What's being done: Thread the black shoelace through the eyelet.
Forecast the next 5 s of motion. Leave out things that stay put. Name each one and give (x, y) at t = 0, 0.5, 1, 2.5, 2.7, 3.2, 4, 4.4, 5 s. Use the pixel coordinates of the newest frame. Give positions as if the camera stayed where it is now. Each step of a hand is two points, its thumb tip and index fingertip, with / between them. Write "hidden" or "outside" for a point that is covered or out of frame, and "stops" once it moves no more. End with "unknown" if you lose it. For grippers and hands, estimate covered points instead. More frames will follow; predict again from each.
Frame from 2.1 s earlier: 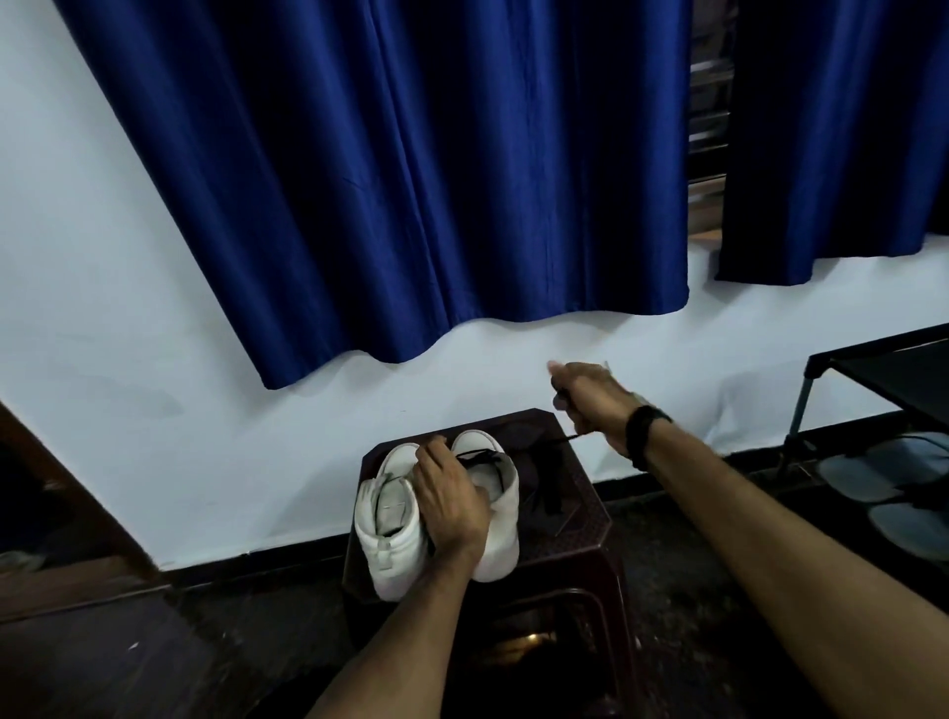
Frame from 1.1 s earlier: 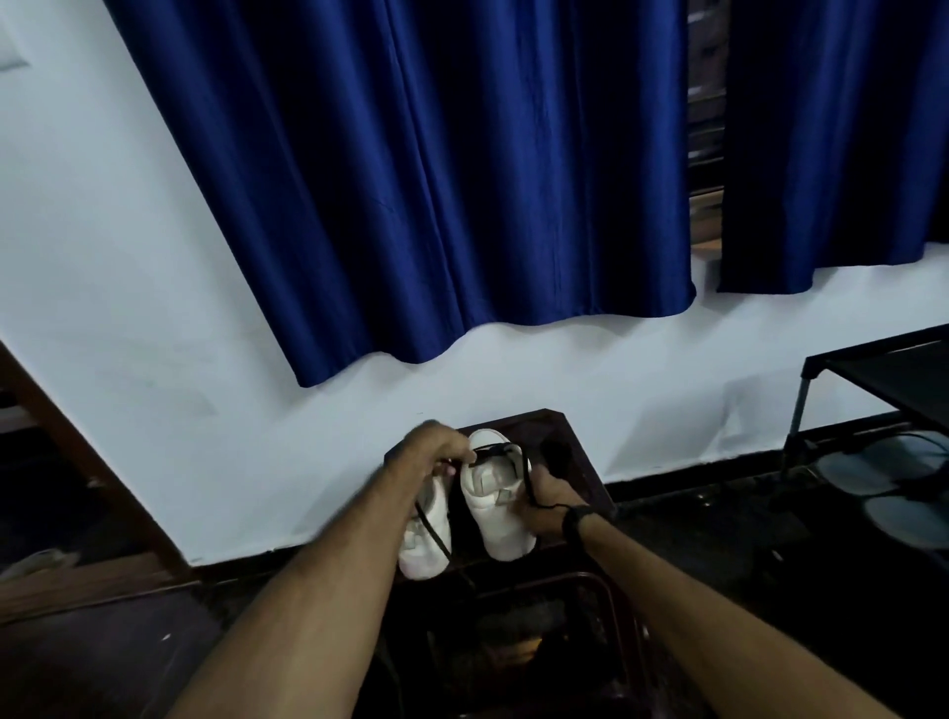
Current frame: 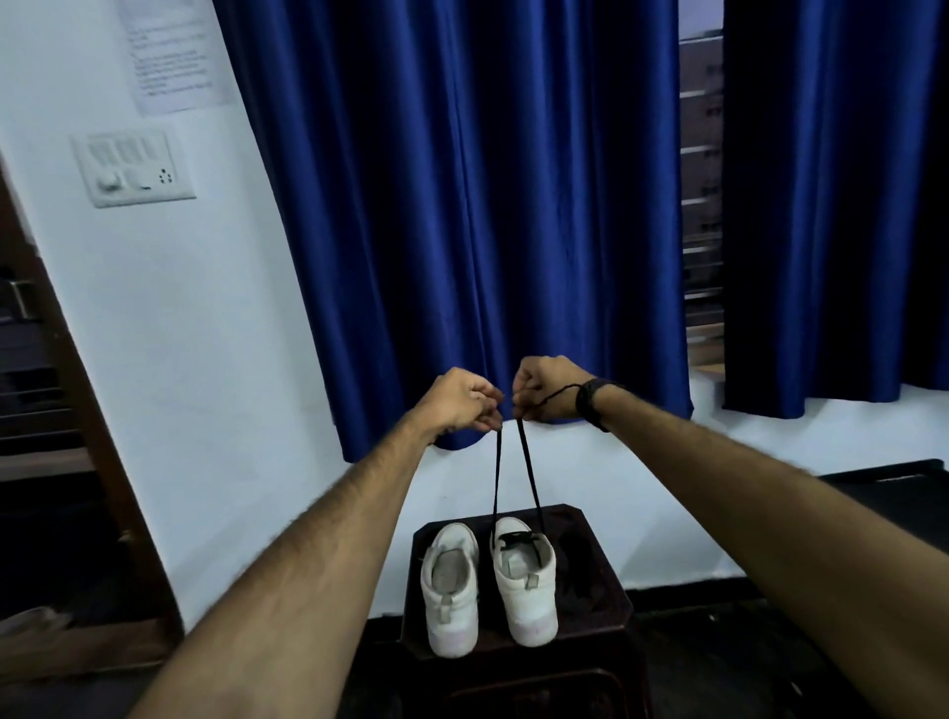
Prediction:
black shoelace: (528, 471) (526, 468) (519, 455) (524, 451) (529, 455) (527, 454) (523, 460) stops
left hand: (482, 404)/(496, 403) (498, 395)/(512, 399) (500, 379)/(499, 388) (500, 363)/(501, 364) (514, 367)/(512, 368) (513, 372)/(513, 372) (511, 376)/(512, 378) (509, 381)/(512, 379) (502, 366)/(506, 376)
right hand: (523, 404)/(518, 397) (514, 376)/(517, 357) (495, 570)/(498, 560) (506, 593)/(494, 545) (504, 594)/(494, 544) (501, 588)/(503, 551) (516, 505)/(538, 490) (512, 437)/(494, 446) (501, 594)/(497, 553)

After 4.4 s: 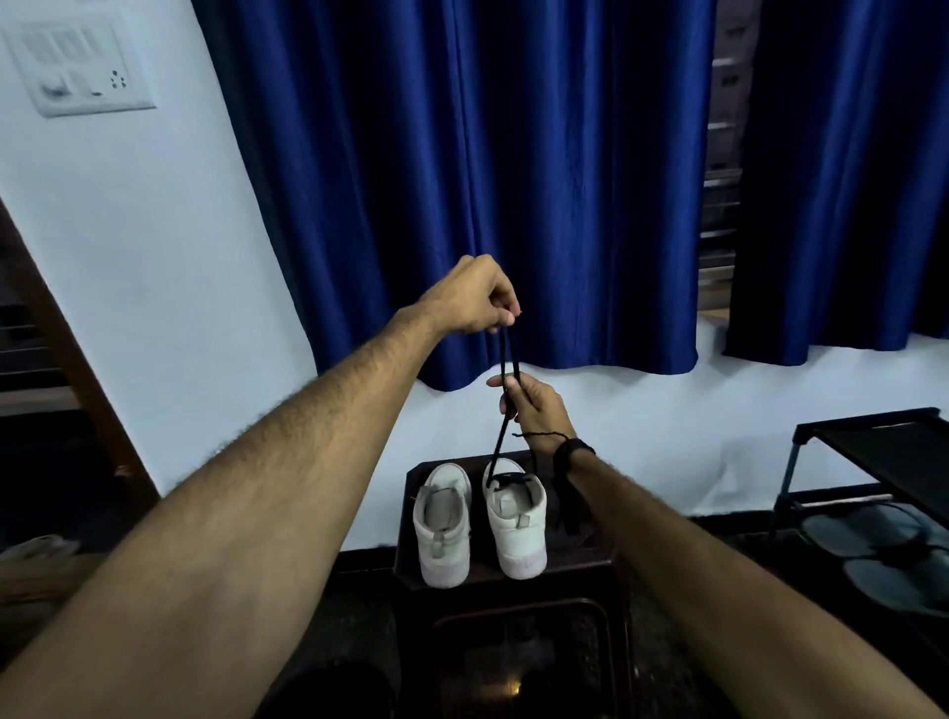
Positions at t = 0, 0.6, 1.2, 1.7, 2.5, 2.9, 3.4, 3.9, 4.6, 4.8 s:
black shoelace: (512, 400) (515, 401) (523, 394) (514, 399) (517, 396) (514, 414) (518, 438) (509, 432) (505, 445) (504, 452)
left hand: (507, 319)/(510, 317) (500, 303)/(504, 314) (503, 269)/(509, 286) (504, 307)/(511, 308) (442, 318)/(451, 322) (467, 454)/(479, 445) (494, 390)/(533, 395) (516, 425)/(522, 428) (506, 427)/(503, 427) (514, 422)/(505, 418)
right hand: (508, 379)/(489, 388) (494, 532)/(490, 493) (505, 542)/(491, 492) (519, 372)/(510, 366) (519, 392)/(504, 399) (513, 389)/(498, 388) (516, 390)/(496, 394) (526, 401)/(511, 398) (516, 436)/(503, 423) (498, 435)/(499, 421)

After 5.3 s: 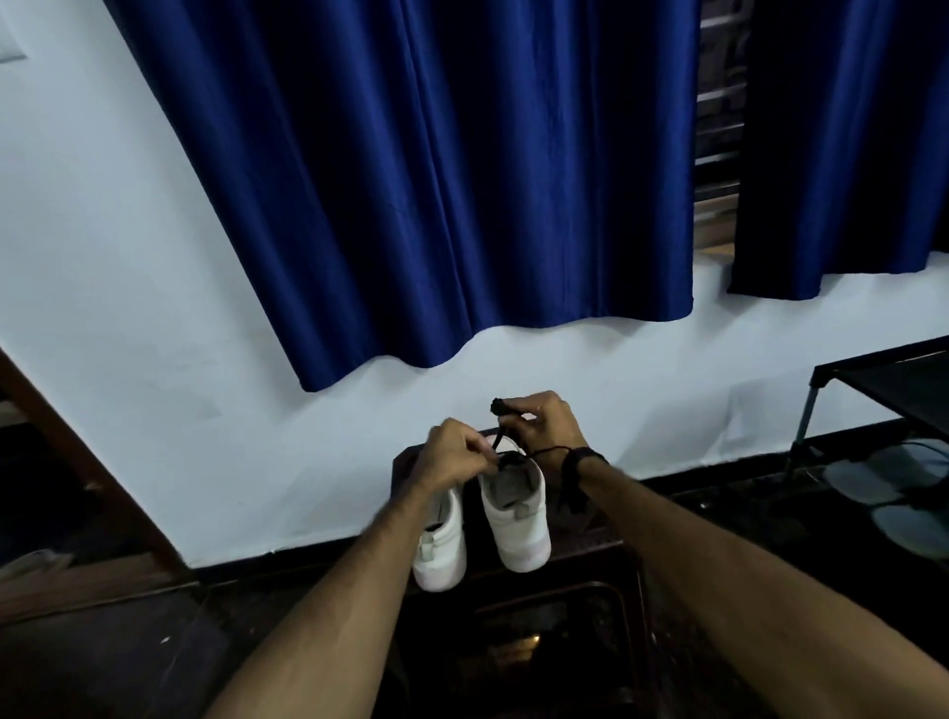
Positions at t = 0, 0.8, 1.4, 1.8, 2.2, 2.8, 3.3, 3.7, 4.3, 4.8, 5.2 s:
black shoelace: (500, 437) (516, 465) (502, 470) (497, 469) (514, 462) stops
black shoelace: (568, 482) (568, 482) (568, 482) (568, 482) (568, 482) (568, 482) (568, 482) (568, 482) (570, 508) (527, 412) (448, 421)
white sneaker: (440, 538) (440, 538) (440, 538) (440, 538) (440, 538) (440, 538) (440, 538) (433, 527) (437, 519) (428, 529) (428, 529)
left hand: (493, 472)/(497, 459) (511, 476)/(498, 480) (487, 487)/(492, 492) (480, 487)/(495, 492) (502, 485)/(506, 484) (498, 493)/(496, 484) (499, 494)/(504, 507) (428, 489)/(393, 466) (427, 508)/(403, 491) (493, 407)/(495, 411) (434, 387)/(437, 388)
right hand: (504, 420)/(496, 407) (526, 449)/(509, 451) (505, 484)/(511, 467) (504, 479)/(509, 463) (515, 493)/(515, 500) (543, 532)/(521, 508) (535, 478)/(544, 457) (578, 474)/(586, 456) (584, 510)/(570, 503) (545, 408)/(533, 384) (461, 417)/(455, 409)

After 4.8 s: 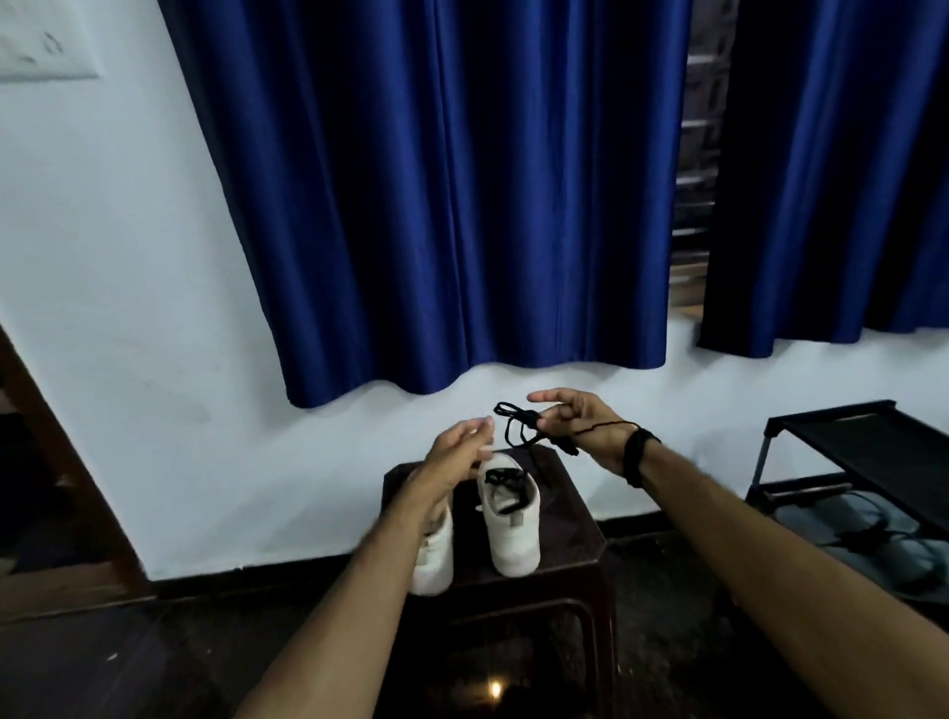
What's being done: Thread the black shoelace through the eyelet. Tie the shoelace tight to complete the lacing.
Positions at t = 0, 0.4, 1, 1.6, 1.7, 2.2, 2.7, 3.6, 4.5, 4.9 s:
black shoelace: (528, 426) (468, 424) (517, 415) (462, 426) (461, 416) (426, 416) (421, 453) (420, 474) (417, 465) (415, 465)
white sneaker: (432, 546) (432, 546) (432, 546) (432, 546) (432, 546) (432, 546) (432, 546) (427, 521) stops
left hand: (495, 422)/(495, 427) (449, 398)/(451, 400) (416, 382)/(422, 381) (413, 397)/(432, 396) (411, 397)/(440, 388) (411, 413)/(411, 423) (405, 463)/(408, 455) (401, 495)/(407, 491) (409, 510)/(411, 488) (411, 512)/(414, 486)
right hand: (540, 426)/(530, 405) (470, 426)/(465, 419) (472, 360)/(474, 378) (466, 366)/(462, 385) (469, 363)/(459, 367) (436, 409)/(426, 426) (422, 443)/(424, 458) (419, 468)/(417, 470) (415, 471)/(411, 471) (416, 474)/(405, 476)

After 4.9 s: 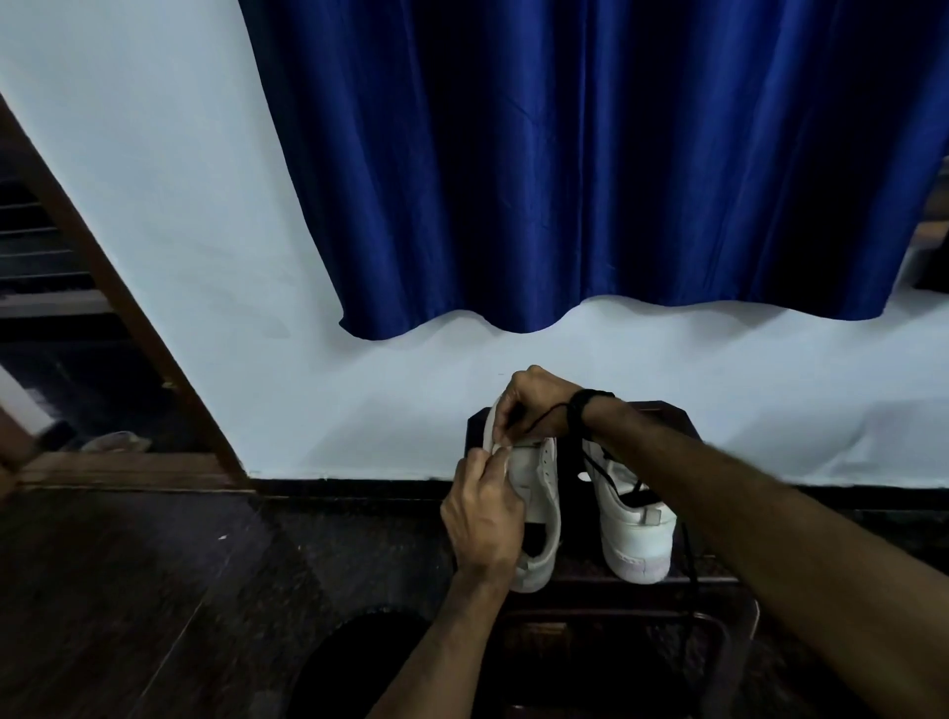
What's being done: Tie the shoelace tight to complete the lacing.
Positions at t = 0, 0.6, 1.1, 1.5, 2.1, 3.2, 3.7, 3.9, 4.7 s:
black shoelace: (512, 427) (511, 419) (516, 420) (514, 420) (516, 418) (511, 447) (511, 450) (525, 449) (541, 436)
left hand: (504, 485)/(509, 453) (500, 479)/(507, 456) (501, 478)/(508, 452) (503, 478)/(509, 451) (506, 472)/(509, 449) (497, 462)/(496, 433) (495, 467)/(492, 433) (501, 473)/(498, 429) (507, 439)/(521, 435)
right hand: (513, 437)/(499, 438) (512, 435)/(491, 425) (510, 436)/(497, 436) (515, 430)/(491, 427) (529, 444)/(498, 419) (511, 446)/(537, 429) (522, 438)/(531, 437) (538, 436)/(535, 434) (568, 416)/(577, 436)

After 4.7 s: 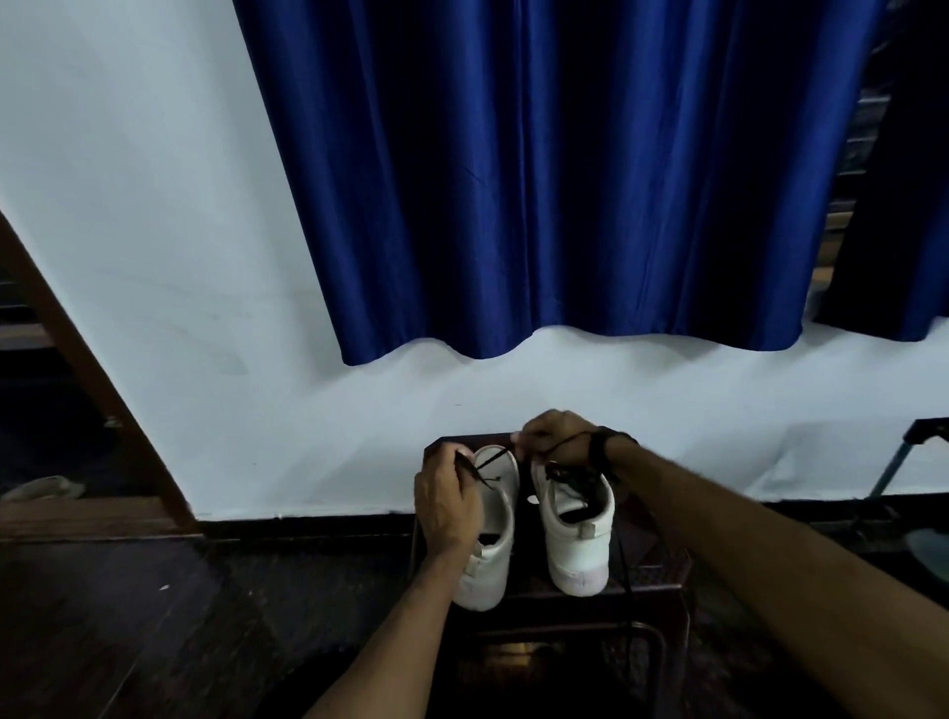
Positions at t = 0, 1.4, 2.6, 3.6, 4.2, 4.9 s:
black shoelace: (489, 461) (562, 378) (500, 478) (509, 462) (510, 462) (508, 479)
left hand: (458, 465)/(471, 461) (435, 439)/(401, 417) (510, 421)/(498, 454) (508, 480)/(505, 478) (506, 473)/(509, 470) (494, 483)/(509, 479)
right hand: (514, 442)/(522, 460) (584, 353)/(579, 372) (511, 447)/(502, 450) (533, 456)/(531, 452) (525, 458)/(532, 452) (524, 462)/(526, 457)

